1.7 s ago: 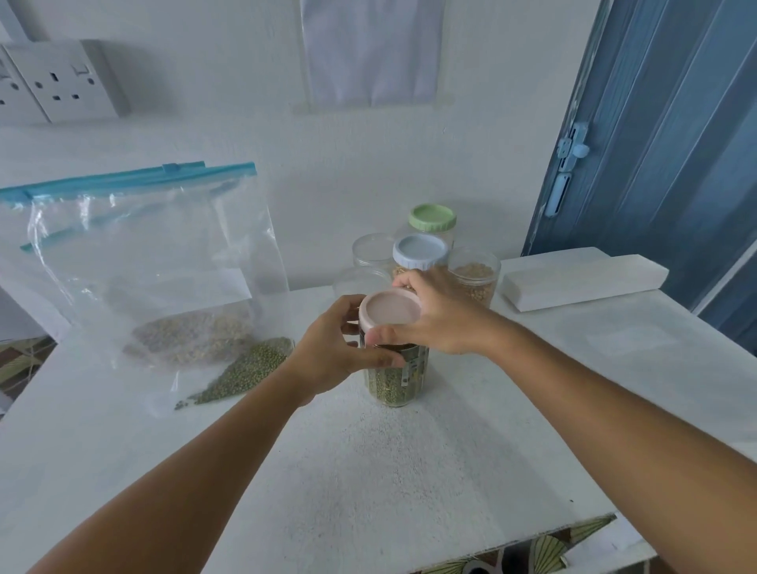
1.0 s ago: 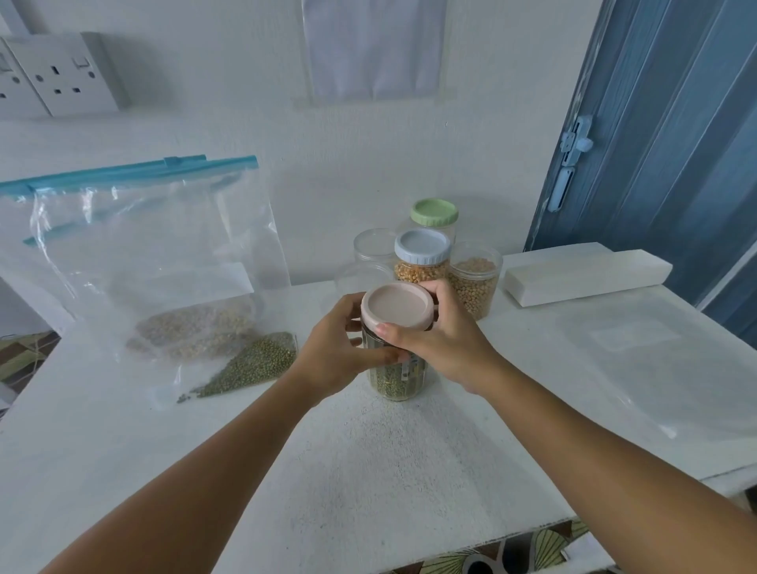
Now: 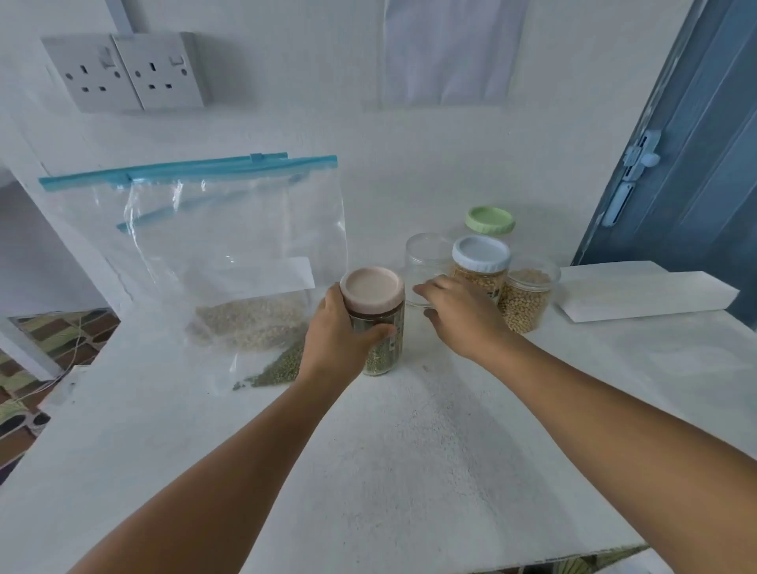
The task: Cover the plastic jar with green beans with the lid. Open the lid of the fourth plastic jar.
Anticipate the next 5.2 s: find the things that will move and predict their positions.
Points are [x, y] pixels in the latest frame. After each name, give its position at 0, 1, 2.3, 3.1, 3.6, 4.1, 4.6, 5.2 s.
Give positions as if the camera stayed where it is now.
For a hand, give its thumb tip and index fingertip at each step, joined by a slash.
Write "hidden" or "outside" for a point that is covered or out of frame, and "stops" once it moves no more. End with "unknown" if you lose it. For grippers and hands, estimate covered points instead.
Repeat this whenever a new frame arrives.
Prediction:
tall labelled jar of green beans: [377, 334] [383, 276] stops
pink jar lid: [373, 289] [384, 235] stops
clear plastic jar: [423, 310] [435, 333] [416, 358] stops
clear jar lid: [426, 292] [438, 308] [418, 332] stops
left hand: [391, 325]/[353, 287] [391, 269]/[360, 242] [435, 382]/[396, 322] [429, 387]/[401, 323] stops
right hand: [426, 311]/[417, 282] [442, 338]/[434, 309] [401, 355]/[418, 294] [412, 354]/[420, 292] [417, 366]/[411, 297] [426, 371]/[409, 300] [408, 362]/[412, 297] [424, 370]/[404, 291]

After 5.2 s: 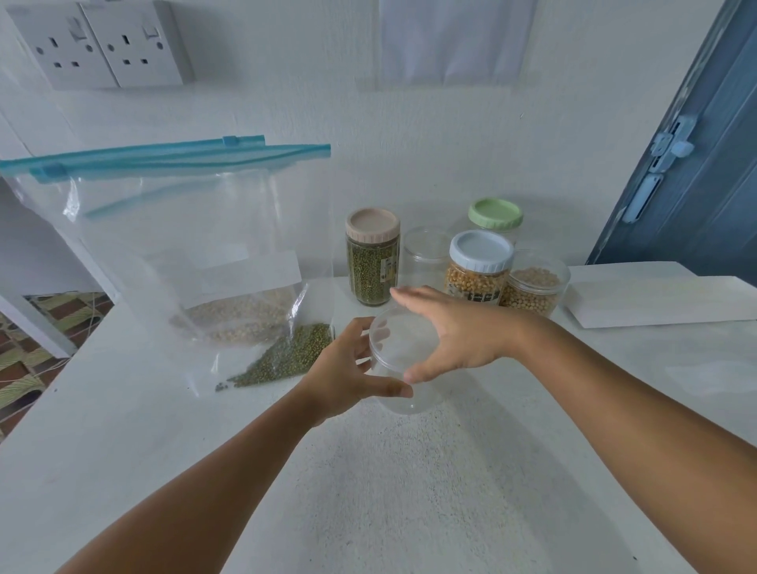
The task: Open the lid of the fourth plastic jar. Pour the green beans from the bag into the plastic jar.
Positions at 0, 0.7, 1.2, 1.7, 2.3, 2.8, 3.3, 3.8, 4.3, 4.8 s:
clear jar lid: [405, 336] [406, 337] [406, 337] [403, 335] [494, 351] [476, 383] stops
zip bag of green beans: [207, 269] [207, 269] [207, 269] [207, 269] [207, 269] [207, 269] [207, 269] [207, 269] [227, 264] [231, 275]
left hand: [410, 398]/[391, 328] [406, 400]/[389, 331] [407, 399]/[388, 330] [406, 400]/[387, 332] [407, 401]/[388, 331] [407, 402]/[387, 331] [293, 361]/[284, 352] [136, 249]/[129, 246] [131, 198]/[121, 187] [194, 204]/[187, 188]
right hand: [406, 380]/[392, 290] [416, 377]/[396, 290] [388, 370]/[397, 294] [393, 376]/[387, 294] [483, 372]/[506, 324] [471, 414]/[496, 365] [412, 305]/[405, 292] [301, 238]/[289, 219] [332, 227]/[322, 214] [274, 226]/[257, 211]

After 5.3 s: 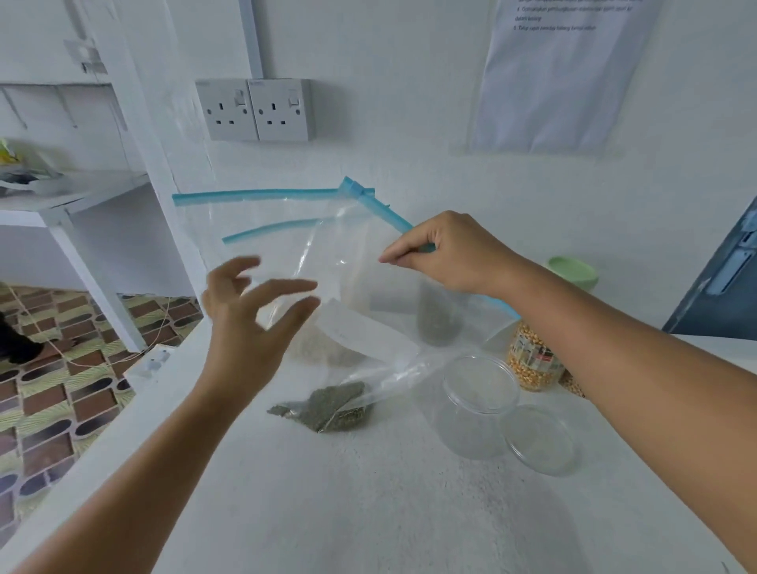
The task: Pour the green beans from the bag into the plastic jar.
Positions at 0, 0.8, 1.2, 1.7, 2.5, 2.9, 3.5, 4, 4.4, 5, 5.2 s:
zip bag of green beans: [373, 314] [364, 295] [329, 294] [330, 329] [336, 331] [316, 274] [348, 241] [389, 249] [390, 249] [393, 242] [396, 238]
left hand: [315, 306]/[313, 289] [278, 349]/[280, 341] [247, 311]/[251, 299] [245, 360]/[257, 340] [252, 359]/[254, 341] [213, 291]/[213, 274] [231, 220]/[234, 208] [284, 194]/[288, 179] [293, 194]/[298, 178] [294, 175]/[296, 155] [302, 167]/[307, 149]
right hand: [394, 260]/[381, 254] [422, 241]/[405, 239] [427, 260]/[413, 251] [428, 293]/[414, 287] [430, 318]/[419, 300] [423, 266]/[413, 251] [475, 247]/[468, 228] [501, 284]/[498, 263] [502, 288]/[501, 270] stops

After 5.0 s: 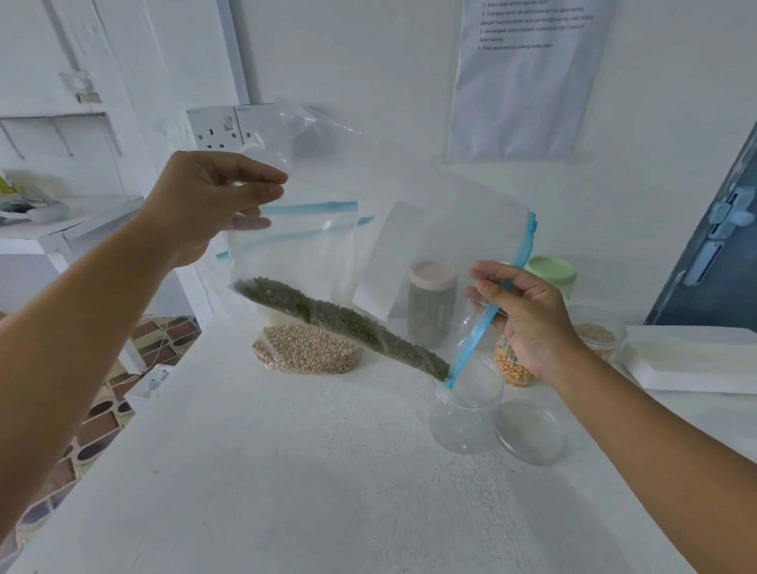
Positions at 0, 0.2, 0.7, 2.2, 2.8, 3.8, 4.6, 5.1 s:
zip bag of green beans: [373, 251] [375, 247] [379, 241] [386, 233] stops
left hand: [277, 195]/[279, 176] [284, 187]/[287, 171] [289, 177]/[295, 157] [304, 159]/[309, 141] [305, 155]/[310, 135] [314, 154]/[318, 136] stops

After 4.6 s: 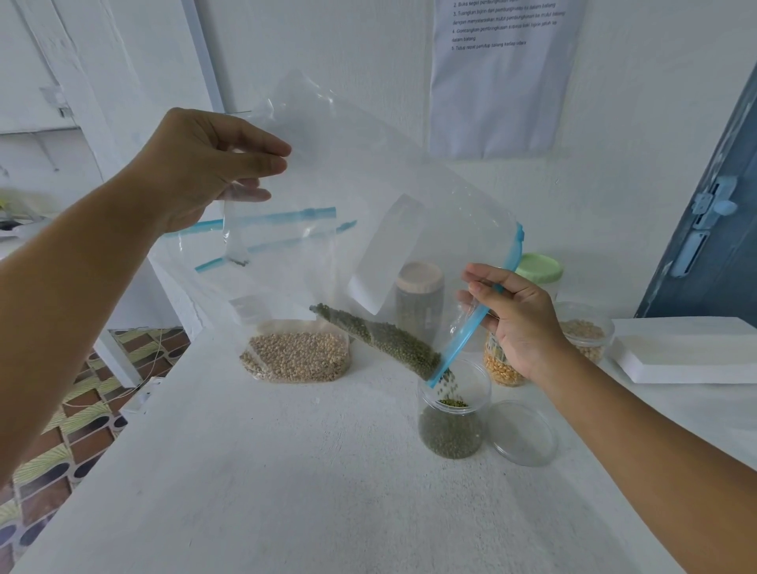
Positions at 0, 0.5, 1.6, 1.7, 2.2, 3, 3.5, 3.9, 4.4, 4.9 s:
zip bag of green beans: [368, 237] [368, 238] [376, 238] [376, 237] [377, 236] [388, 252] [391, 267] [392, 268] [396, 267] [403, 267]
left hand: [283, 162]/[287, 145] [287, 165]/[290, 146] [304, 161]/[306, 142] [305, 162]/[309, 143] [305, 159]/[309, 143] [282, 220]/[320, 166] [292, 252]/[323, 200] [295, 236]/[317, 212] [293, 232]/[305, 201] [277, 277]/[254, 262]
right hand: [473, 289]/[471, 271] [472, 291]/[470, 273] [478, 295]/[476, 277] [478, 296]/[475, 278] [477, 295]/[475, 277] [484, 303]/[484, 286] [487, 306]/[486, 289] [472, 310]/[467, 296] stops

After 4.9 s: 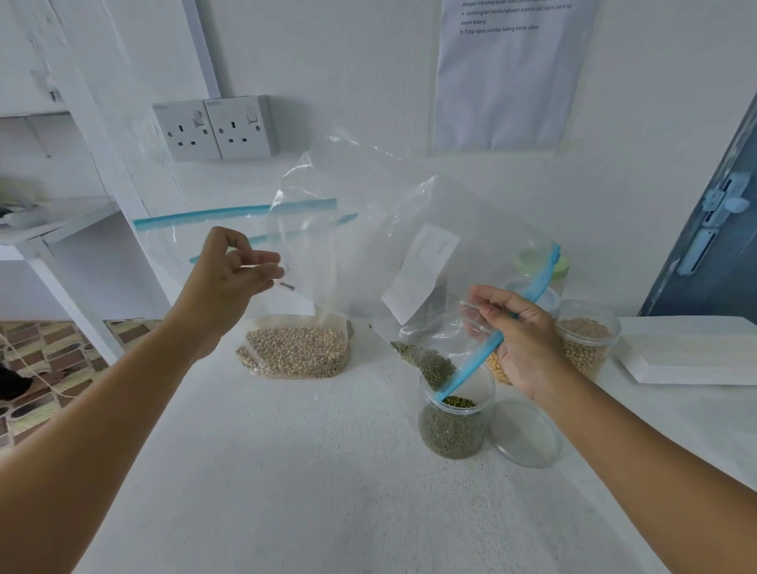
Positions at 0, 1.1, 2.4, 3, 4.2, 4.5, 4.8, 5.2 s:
zip bag of green beans: [407, 263] [406, 251] [419, 256] [431, 255] [435, 257] [436, 255] [447, 249] [438, 257]
left hand: [275, 271]/[251, 255] [268, 259]/[244, 239] [392, 331]/[401, 318] [398, 327]/[407, 313] [391, 336]/[414, 313] [425, 352]/[440, 342] [419, 343]/[438, 337] [432, 346]/[441, 336]
right hand: [480, 309]/[475, 292] [482, 312]/[477, 294] [492, 314]/[485, 299] [497, 318]/[494, 304] [490, 335]/[486, 310] [491, 335]/[487, 318] [476, 352]/[487, 310] [473, 343]/[484, 307]

